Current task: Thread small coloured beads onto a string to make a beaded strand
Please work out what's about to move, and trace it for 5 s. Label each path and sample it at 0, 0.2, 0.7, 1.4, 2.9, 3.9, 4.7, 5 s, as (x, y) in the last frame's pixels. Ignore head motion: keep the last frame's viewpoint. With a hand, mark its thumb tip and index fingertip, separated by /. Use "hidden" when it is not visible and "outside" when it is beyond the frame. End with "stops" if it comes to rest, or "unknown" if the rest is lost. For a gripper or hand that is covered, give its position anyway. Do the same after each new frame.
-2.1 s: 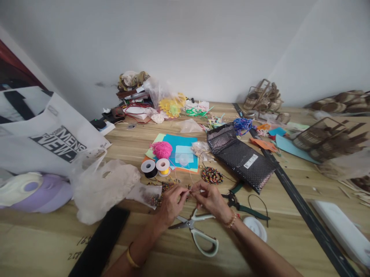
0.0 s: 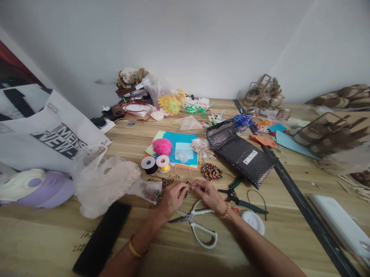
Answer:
small multicoloured beaded strand: (189, 189) (189, 189) (189, 188) (188, 188) (188, 196) (182, 191) (184, 193) (185, 195)

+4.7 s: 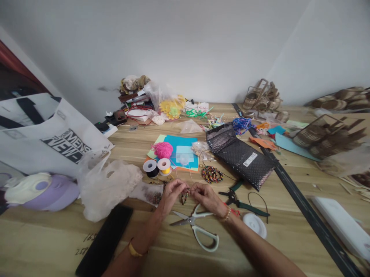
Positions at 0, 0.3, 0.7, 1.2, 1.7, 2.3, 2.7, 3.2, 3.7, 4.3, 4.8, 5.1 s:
small multicoloured beaded strand: (185, 195) (186, 197) (186, 199) (187, 200) (186, 200) (185, 201) (186, 198) (174, 184) (167, 180) (175, 187) (188, 192) (189, 192)
left hand: (187, 185)/(188, 189) (190, 190)/(189, 189) (191, 192)/(190, 195) (192, 193)/(190, 195) (191, 192)/(189, 197) (191, 193)/(188, 200) (189, 189)/(186, 195) (172, 175)/(170, 180) (163, 172)/(163, 175) (176, 178)/(175, 181) (190, 186)/(188, 191) (191, 187)/(189, 192)
right hand: (189, 193)/(193, 197) (190, 192)/(193, 196) (190, 192)/(193, 195) (189, 193)/(192, 196) (188, 195)/(191, 198) (189, 198)/(192, 200) (189, 195)/(191, 197) (197, 191)/(200, 196) (207, 198)/(208, 204) (210, 199)/(205, 194) (189, 194)/(193, 193) (192, 192)/(194, 196)

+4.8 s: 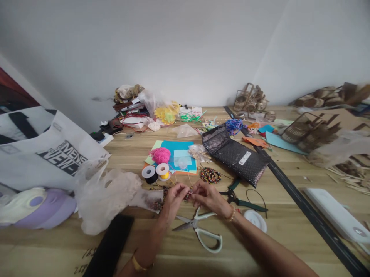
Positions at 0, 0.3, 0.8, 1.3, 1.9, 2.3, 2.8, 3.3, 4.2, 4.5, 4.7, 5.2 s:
left hand: (190, 188)/(189, 194) (191, 190)/(190, 195) (190, 190)/(189, 196) (187, 187)/(186, 195) (191, 194)/(188, 193) (189, 193)/(189, 194) (188, 192)/(189, 192) (188, 194)/(188, 195) (185, 189)/(186, 184) (192, 192)/(190, 194) (193, 192)/(191, 195) (194, 197)/(193, 202)
right hand: (189, 196)/(193, 195) (192, 194)/(194, 198) (192, 194)/(192, 201) (189, 197)/(192, 202) (191, 191)/(192, 196) (190, 192)/(192, 198) (189, 192)/(192, 200) (189, 192)/(193, 201) (192, 193)/(196, 200) (195, 189)/(194, 197) (197, 191)/(195, 198) (196, 191)/(197, 202)

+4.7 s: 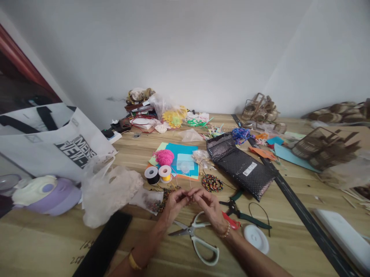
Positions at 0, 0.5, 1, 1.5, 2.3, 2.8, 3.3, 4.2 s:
left hand: (193, 198)/(190, 200) (193, 203)/(192, 208) (190, 204)/(188, 209) (188, 198)/(189, 201) (187, 198)/(189, 193) (186, 202)/(191, 199) (186, 203)/(190, 199) (187, 195)/(187, 198)
right hand: (196, 197)/(194, 203) (196, 196)/(196, 208) (192, 197)/(194, 209) (197, 193)/(195, 205) (188, 199)/(189, 202) (190, 201)/(192, 208) (190, 202)/(193, 209) (190, 194)/(191, 197)

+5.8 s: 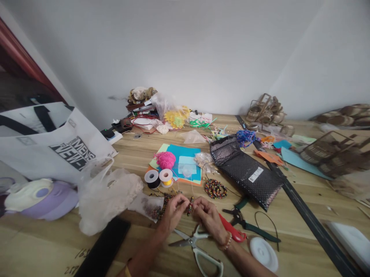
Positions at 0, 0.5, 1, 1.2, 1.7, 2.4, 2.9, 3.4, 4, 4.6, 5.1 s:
small multicoloured beaded strand: (190, 207) (193, 202) (192, 202) (191, 205) (191, 208) (191, 207) (191, 208) (193, 207) (193, 211) (193, 214) (193, 215)
left hand: (190, 200)/(188, 208) (191, 205)/(193, 205) (188, 204)/(191, 204) (191, 204)/(190, 203) (193, 205)/(193, 204) (192, 205)/(194, 203) (190, 206)/(191, 207) (193, 206)/(193, 206) (189, 208)/(192, 211) (190, 209)/(192, 213) (192, 206)/(191, 213)

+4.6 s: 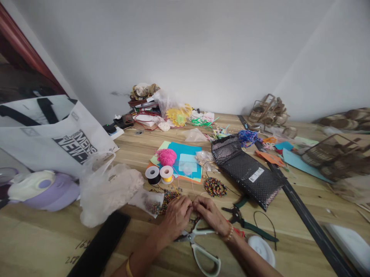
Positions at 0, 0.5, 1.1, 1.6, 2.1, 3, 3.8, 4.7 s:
left hand: (189, 206)/(191, 210) (192, 203)/(191, 209) (192, 202)/(189, 208) (192, 201)/(190, 209) (192, 201)/(191, 208) (191, 201)/(190, 207) (189, 202)/(194, 203) (191, 203)/(191, 206)
right hand: (192, 203)/(195, 212) (193, 199)/(197, 210) (195, 203)/(192, 199) (193, 203)/(191, 206) (195, 205)/(193, 208) (193, 203)/(194, 210) (193, 203)/(194, 208) (192, 202)/(193, 207)

